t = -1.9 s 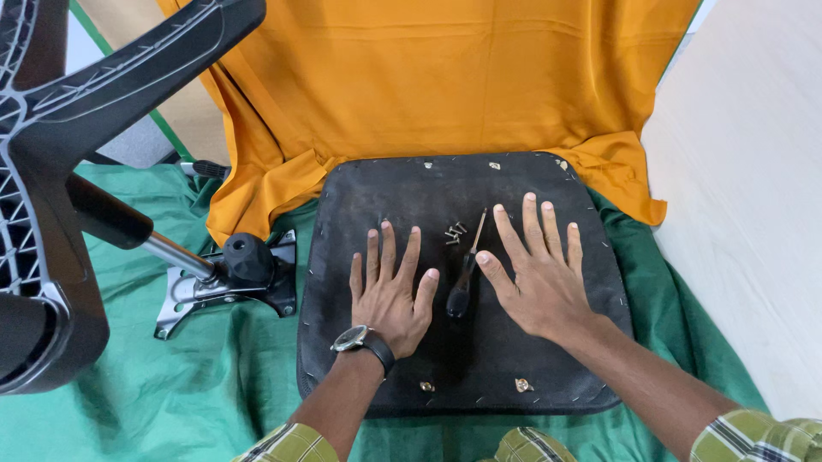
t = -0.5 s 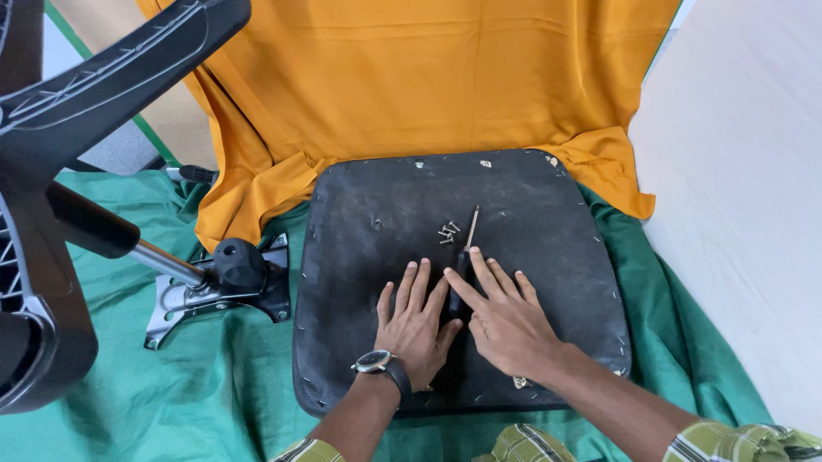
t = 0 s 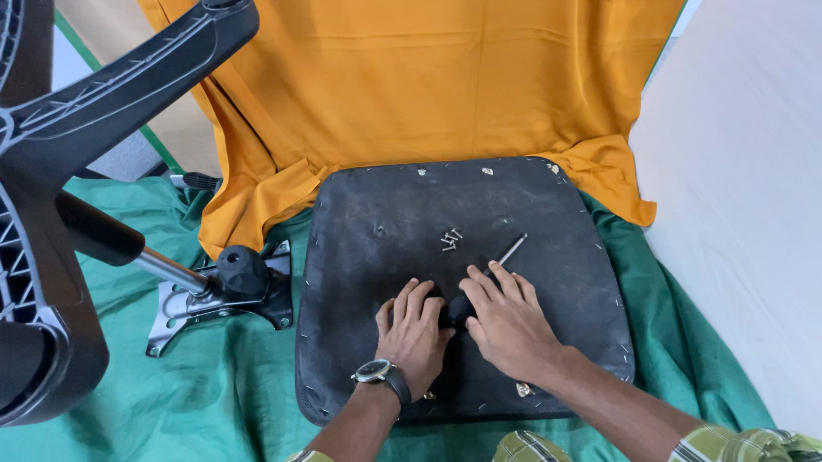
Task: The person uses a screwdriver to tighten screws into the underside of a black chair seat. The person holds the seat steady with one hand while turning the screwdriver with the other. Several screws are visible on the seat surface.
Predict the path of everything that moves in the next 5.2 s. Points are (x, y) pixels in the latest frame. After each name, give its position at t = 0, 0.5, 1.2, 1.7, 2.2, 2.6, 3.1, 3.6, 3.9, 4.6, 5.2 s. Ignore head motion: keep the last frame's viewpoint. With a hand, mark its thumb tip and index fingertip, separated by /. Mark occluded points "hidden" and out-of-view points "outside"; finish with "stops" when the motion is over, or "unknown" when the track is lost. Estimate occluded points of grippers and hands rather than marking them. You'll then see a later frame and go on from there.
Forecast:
black-handled screwdriver: (483, 280) (472, 303) (469, 317) (468, 320) stops
left hand: (448, 334)/(440, 301) (441, 343)/(432, 302) (430, 397)/(415, 372) (420, 402)/(426, 395) (428, 398)/(420, 395) (425, 409)/(427, 397) (437, 404)/(414, 403) (428, 397)/(417, 397) (426, 407)/(425, 395) (428, 405)/(419, 398) (427, 408)/(415, 397)
right hand: (471, 323)/(468, 282) (466, 327)/(462, 290) (468, 334)/(463, 294) (468, 335)/(457, 299) (467, 335)/(458, 302) (468, 336)/(455, 300) (468, 337)/(455, 300) stops

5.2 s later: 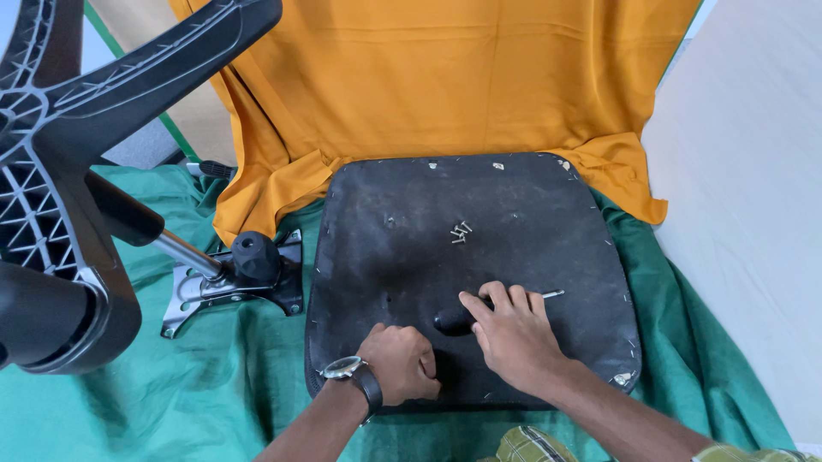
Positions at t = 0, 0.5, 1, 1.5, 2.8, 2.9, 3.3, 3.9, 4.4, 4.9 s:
black-handled screwdriver: (474, 314) (474, 318) (452, 294) (437, 301) (423, 317) (425, 315) (422, 318) (421, 320) (407, 326) (428, 328)
left hand: (435, 394)/(423, 384) (431, 388)/(428, 387) (428, 406)/(425, 372) (421, 406)/(426, 374) (436, 392)/(421, 390) stops
right hand: (476, 328)/(465, 297) (475, 328)/(461, 300) (453, 312)/(466, 308) (422, 308)/(446, 308) (412, 330)/(428, 309) (415, 330)/(429, 310) (417, 332)/(426, 316) (413, 336)/(413, 320) (394, 352)/(416, 323) (398, 342)/(437, 342)

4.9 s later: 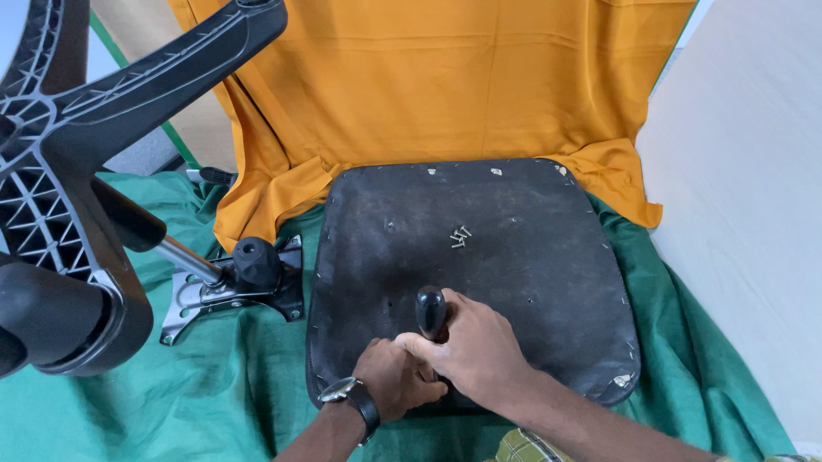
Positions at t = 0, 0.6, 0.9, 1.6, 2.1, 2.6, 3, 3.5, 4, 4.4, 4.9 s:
black-handled screwdriver: (432, 329) (441, 317) (437, 323) (430, 329) (442, 338) (430, 338) (429, 346) (436, 345) stops
left hand: (442, 391)/(426, 388) (434, 391)/(430, 387) (436, 390)/(433, 383) (443, 390)/(431, 375) (440, 382)/(430, 386) (434, 389)/(426, 382) (450, 388)/(409, 375) (450, 356)/(442, 344) (436, 357)/(430, 356) (435, 357)/(422, 351) (463, 352)/(438, 338)
right hand: (403, 343)/(440, 342) (427, 308)/(415, 266) (438, 311)/(410, 287) (403, 345)/(450, 312) (437, 337)/(419, 311) (420, 338)/(424, 314) (397, 339)/(453, 304) (417, 304)/(458, 305) (441, 337)/(429, 316) (422, 329)/(456, 304) (416, 315)/(474, 319)

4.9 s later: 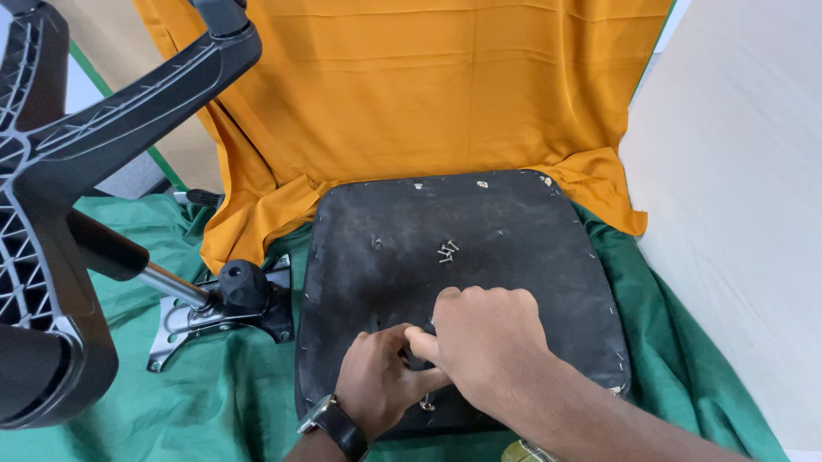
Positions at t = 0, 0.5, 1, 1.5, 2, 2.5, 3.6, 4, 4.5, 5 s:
black-handled screwdriver: (425, 362) (425, 365) (427, 357) (423, 346) (421, 341) (430, 360) (417, 349) (425, 350) (430, 356) (421, 351)
left hand: (454, 374)/(429, 359) (447, 379)/(430, 364) (433, 383)/(413, 386) (429, 390)/(416, 368) (435, 376)/(416, 357) (445, 376)/(420, 369) (421, 375)/(412, 367) (436, 376)/(420, 357) (444, 369)/(439, 360) (425, 375)/(432, 372)
right hand: (404, 339)/(464, 341) (405, 335)/(449, 332) (428, 363)/(409, 328) (413, 363)/(444, 338) (400, 345)/(439, 334) (413, 333)/(443, 319) (402, 356)/(427, 326) (406, 337)/(443, 321) (414, 323)/(459, 323) (422, 355)/(409, 328)

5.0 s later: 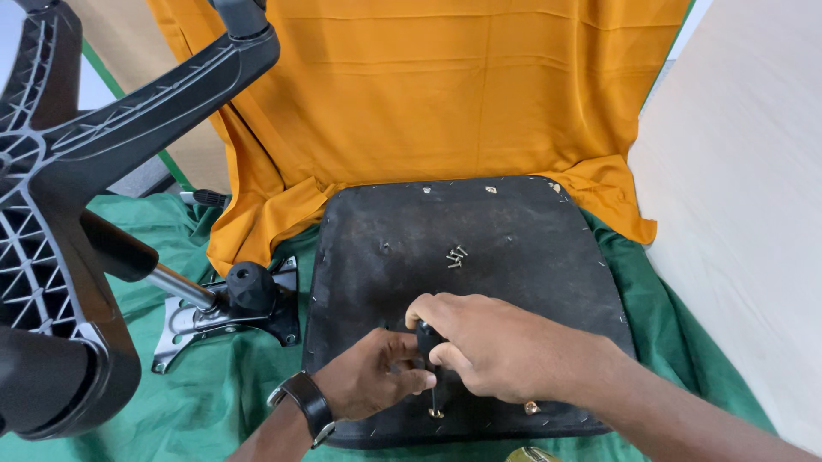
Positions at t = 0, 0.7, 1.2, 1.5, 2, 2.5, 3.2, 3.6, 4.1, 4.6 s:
black-handled screwdriver: (430, 355) (428, 356) (427, 356) (423, 351) (434, 364) (435, 364) (416, 370) (419, 372) (443, 371) (411, 380)
left hand: (433, 380)/(440, 377) (429, 368)/(417, 357) (434, 384)/(436, 371) (439, 390)/(439, 381) (442, 378)/(417, 364) (441, 379)/(433, 375) (445, 388)/(420, 363) (450, 390)/(435, 368) (445, 392)/(443, 373) (443, 383)/(425, 356)
right hand: (433, 360)/(419, 333) (401, 346)/(438, 343) (424, 366)/(406, 329) (417, 364)/(439, 333) (415, 340)/(460, 350) (439, 351)/(431, 321) (440, 387)/(451, 344) (431, 356)/(464, 358) (448, 367)/(434, 329) (404, 373)/(429, 354)

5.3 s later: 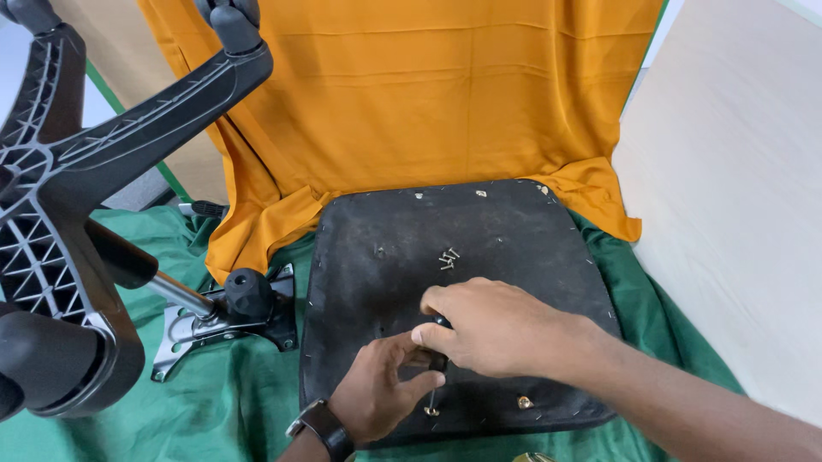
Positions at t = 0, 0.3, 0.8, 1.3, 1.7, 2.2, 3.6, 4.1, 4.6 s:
left hand: (439, 380)/(439, 358) (427, 379)/(445, 356) (446, 373)/(427, 359) (459, 364)/(433, 356) (460, 361)/(468, 354) (447, 373)/(446, 374) (443, 383)/(454, 369) (449, 378)/(439, 355) (450, 375)/(438, 360)
right hand: (426, 334)/(439, 320) (439, 346)/(425, 324) (417, 347)/(447, 333) (419, 318)/(470, 324) (442, 326)/(430, 304) (461, 345)/(458, 325) (435, 361)/(429, 334) (429, 337)/(457, 321) (435, 327)/(467, 338)

